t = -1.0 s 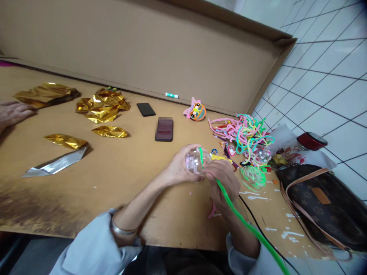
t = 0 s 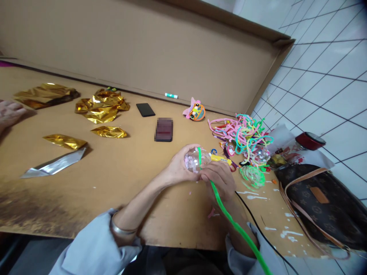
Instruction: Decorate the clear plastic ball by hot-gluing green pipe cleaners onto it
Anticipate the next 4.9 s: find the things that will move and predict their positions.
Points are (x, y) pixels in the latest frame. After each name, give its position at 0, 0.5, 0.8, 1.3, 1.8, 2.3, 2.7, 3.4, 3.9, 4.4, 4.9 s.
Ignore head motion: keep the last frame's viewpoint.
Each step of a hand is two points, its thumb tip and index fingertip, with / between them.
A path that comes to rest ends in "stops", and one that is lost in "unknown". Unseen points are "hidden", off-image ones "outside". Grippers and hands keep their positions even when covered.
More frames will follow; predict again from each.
green pipe cleaner: (225, 212) (221, 210) (218, 207) (214, 204) (212, 202) (214, 201) (208, 205) (203, 209) (205, 208) (205, 208) (208, 205)
left hand: (201, 177)/(200, 148) (201, 177)/(199, 147) (202, 176)/(197, 147) (201, 170)/(195, 145) (199, 170)/(194, 144) (198, 172)/(196, 144) (189, 143)/(194, 146) (195, 149)/(193, 147) (194, 148)/(194, 147) (197, 150)/(194, 147) (199, 155)/(196, 147)
right hand: (204, 175)/(197, 175) (203, 175)/(195, 174) (204, 173)/(194, 171) (199, 172)/(193, 167) (198, 172)/(192, 166) (200, 172)/(193, 167) (196, 174)/(189, 168) (192, 175)/(186, 170) (193, 175)/(187, 169) (193, 175)/(187, 169) (197, 173)/(190, 168)

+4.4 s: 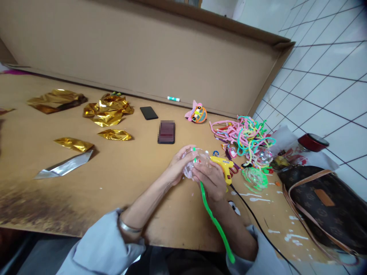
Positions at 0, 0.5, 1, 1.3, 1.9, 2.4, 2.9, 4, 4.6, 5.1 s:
clear plastic ball: (194, 164) (195, 164) (195, 165) (195, 165) (196, 165) (195, 162) (196, 163) (199, 166) (200, 174) (201, 177)
green pipe cleaner: (207, 209) (210, 206) (211, 206) (206, 205) (207, 198) (223, 187) (197, 198) (205, 203) (196, 211) (190, 213)
left hand: (199, 152)/(196, 149) (201, 157)/(198, 149) (202, 158)/(198, 150) (202, 156)/(197, 150) (199, 152)/(196, 149) (200, 154)/(193, 146) (199, 152)/(195, 149) (204, 159)/(198, 150) (205, 165)/(206, 156) (205, 166)/(208, 159)
right hand: (196, 176)/(190, 171) (199, 175)/(192, 170) (200, 175)/(193, 171) (198, 173)/(193, 166) (202, 172)/(204, 157) (206, 172)/(200, 168) (203, 176)/(194, 171) (202, 176)/(211, 148) (193, 194)/(199, 156) (194, 193)/(197, 162)

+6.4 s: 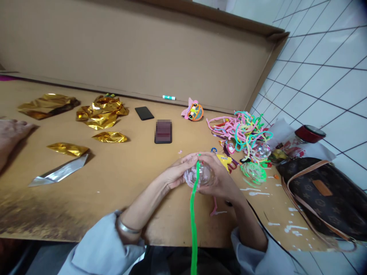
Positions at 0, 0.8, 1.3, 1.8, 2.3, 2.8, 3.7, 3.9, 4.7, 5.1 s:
green pipe cleaner: (192, 210) (195, 210) (196, 212) (197, 211) (197, 211) (196, 210) (197, 210) (202, 211) (192, 212) (191, 211)

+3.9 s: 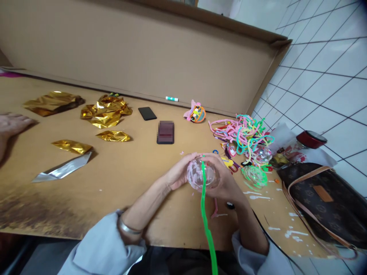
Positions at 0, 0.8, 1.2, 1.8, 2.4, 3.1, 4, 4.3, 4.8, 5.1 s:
green pipe cleaner: (204, 212) (194, 213) (193, 212) (198, 212) (211, 212) (216, 211) stops
left hand: (200, 153)/(206, 158) (201, 158)/(204, 159) (201, 157)/(203, 159) (201, 158)/(206, 156) (205, 187)/(209, 155) (207, 195)/(210, 155) (207, 199)/(210, 156) (208, 200)/(211, 156) (209, 197)/(211, 156) (210, 195)/(212, 156)

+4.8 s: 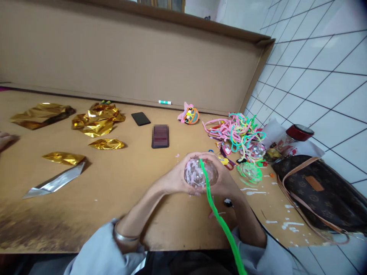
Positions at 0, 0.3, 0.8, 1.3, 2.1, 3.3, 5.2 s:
clear plastic ball: (200, 173) (200, 173) (199, 171) (199, 170) (197, 169) (196, 166) (193, 170)
green pipe cleaner: (215, 211) (213, 210) (218, 204) (218, 197) (210, 173) (212, 186) (228, 174)
left hand: (204, 197)/(204, 157) (205, 195)/(205, 157) (204, 196)/(204, 157) (203, 193)/(203, 156) (203, 188)/(202, 156) (200, 182)/(196, 153) (199, 185)/(197, 157)
right hand: (195, 192)/(198, 160) (195, 191)/(198, 160) (196, 188)/(198, 159) (195, 191)/(198, 152) (203, 179)/(200, 150) (196, 177)/(199, 152) (202, 164)/(197, 163)

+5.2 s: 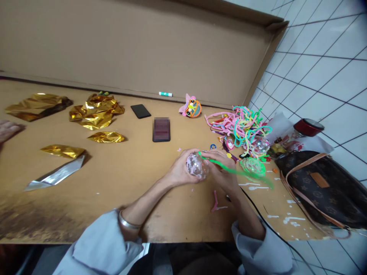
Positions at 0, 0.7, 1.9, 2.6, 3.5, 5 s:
clear plastic ball: (196, 164) (197, 164) (199, 165) (197, 166) (198, 165) (191, 156)
green pipe cleaner: (232, 170) (229, 180) (239, 168) (229, 179) (232, 163) (208, 128)
left hand: (202, 180)/(200, 152) (202, 180)/(199, 152) (203, 181)/(200, 151) (203, 180)/(199, 152) (201, 180)/(200, 152) (198, 168)/(189, 145)
right hand: (205, 159)/(200, 158) (209, 159)/(205, 148) (211, 152)/(206, 152) (205, 159)/(202, 151) (207, 158)/(201, 157) (220, 161)/(233, 148)

